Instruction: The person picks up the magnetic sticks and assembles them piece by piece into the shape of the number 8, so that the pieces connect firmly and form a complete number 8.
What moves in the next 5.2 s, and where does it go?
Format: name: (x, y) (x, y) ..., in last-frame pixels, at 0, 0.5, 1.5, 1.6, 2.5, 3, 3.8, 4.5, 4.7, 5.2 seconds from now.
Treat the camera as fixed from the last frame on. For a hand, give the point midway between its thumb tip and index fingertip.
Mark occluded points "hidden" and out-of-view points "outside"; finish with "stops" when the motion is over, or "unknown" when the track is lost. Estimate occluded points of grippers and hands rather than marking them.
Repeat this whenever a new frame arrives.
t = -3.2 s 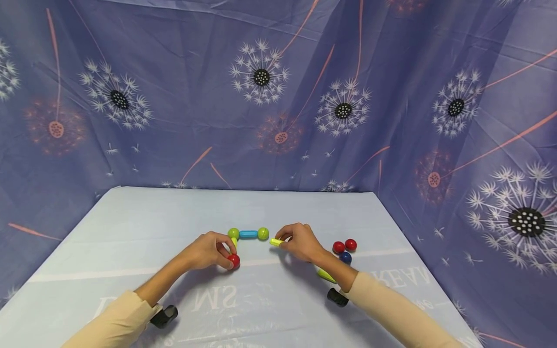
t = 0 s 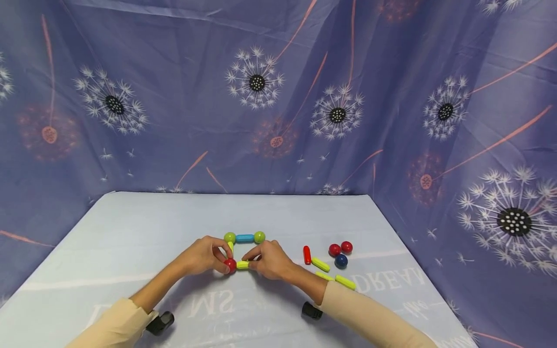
dark blue magnetic ball: (341, 261) (341, 261) hidden hidden (341, 260) (342, 258) (334, 249) (296, 246) (286, 251) (271, 258)
right hand: (245, 266) (251, 259) (306, 241) (315, 243) (342, 257) (341, 262) (336, 253) (295, 249) (284, 253) (268, 263)

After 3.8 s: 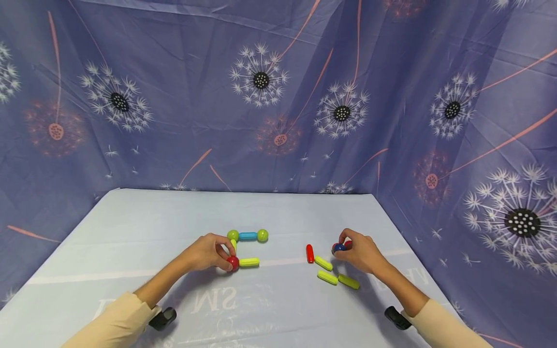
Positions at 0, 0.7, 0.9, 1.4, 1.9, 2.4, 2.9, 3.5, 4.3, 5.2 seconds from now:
dark blue magnetic ball: (338, 248) (299, 245) (289, 250) (274, 257) (269, 260) stops
right hand: (340, 252) (298, 248) (288, 252) (271, 261) (266, 264) (263, 265) (262, 265) (283, 251) (306, 248) (305, 254)

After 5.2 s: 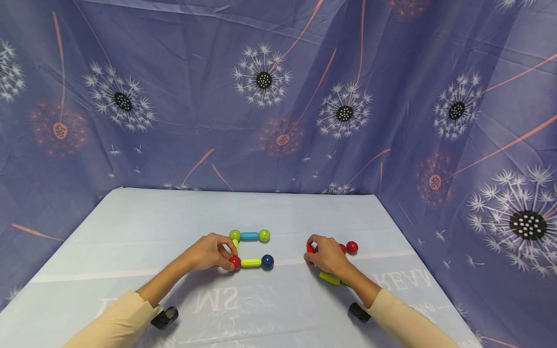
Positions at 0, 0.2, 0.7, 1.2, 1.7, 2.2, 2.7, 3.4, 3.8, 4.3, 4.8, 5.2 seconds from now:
red magnetic stick: (311, 252) (310, 251) (299, 241) (288, 239) (279, 238) (273, 239) (268, 242) (267, 244) stops
right hand: (307, 254) (306, 253) (295, 242) (285, 238) (276, 237) (271, 238) (266, 241) (265, 238) (264, 239) (264, 240) (264, 241) (266, 249)

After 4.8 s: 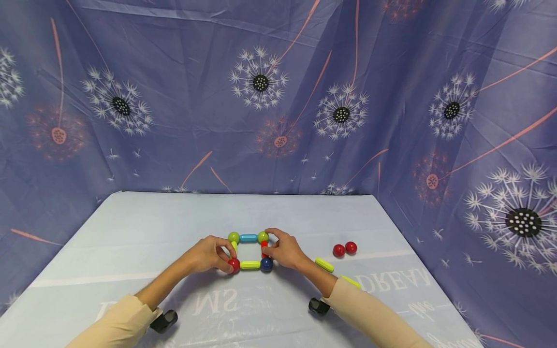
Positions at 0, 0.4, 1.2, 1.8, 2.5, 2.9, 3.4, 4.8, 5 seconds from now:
magnetic stick and ball assembly: (248, 238) (249, 238) (251, 229) (249, 222) stops
yellow-green magnetic stick: (250, 265) (250, 265) (254, 254) (252, 244) stops
dark blue magnetic ball: (266, 264) (267, 266) (269, 252) (267, 243) stops
red magnetic stick: (265, 248) (265, 250) (267, 239) (265, 232) stops
yellow-green magnetic stick: (324, 264) (324, 264) (324, 264) (324, 264) (324, 264) (324, 264) (324, 264) (319, 259) (313, 255)
left hand: (232, 269) (232, 269) (237, 256) (235, 245) stops
right hand: (263, 243) (264, 251) (268, 255) (266, 246) (276, 244) (295, 246) (315, 257) (318, 261) (311, 256)

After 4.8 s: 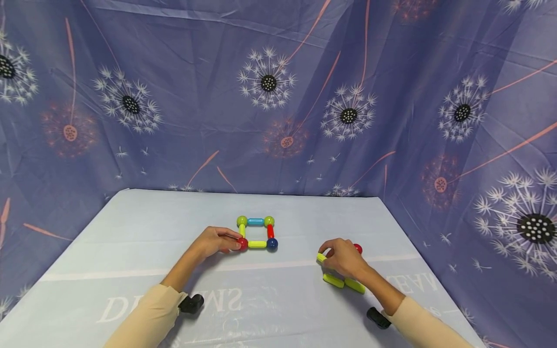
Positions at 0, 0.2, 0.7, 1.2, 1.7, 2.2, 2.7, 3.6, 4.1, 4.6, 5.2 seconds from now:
yellow-green magnetic stick: (324, 260) (318, 256) (304, 254) (292, 253) (276, 253) (265, 256) (258, 258) (250, 257) (249, 257) (247, 258) (243, 258)
right hand: (323, 263) (316, 258) (302, 254) (291, 256) (274, 256) (264, 258) (256, 260) (248, 259) (248, 260) (246, 263) (242, 264)

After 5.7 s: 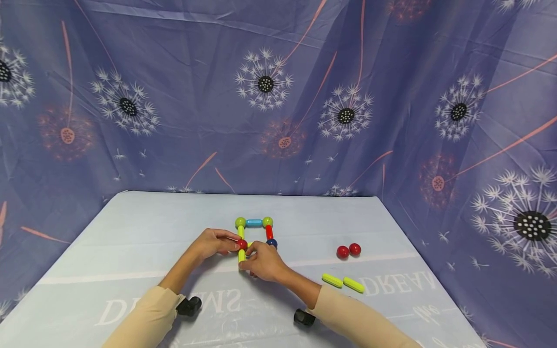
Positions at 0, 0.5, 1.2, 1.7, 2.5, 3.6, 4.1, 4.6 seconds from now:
red magnetic ball: (342, 252) (342, 252) (342, 252) (342, 252) (342, 252) (333, 249) (316, 247) (297, 250)
right hand: (241, 264) (256, 257) (301, 248) (326, 247) (342, 253) (332, 251) (314, 250) (295, 254)

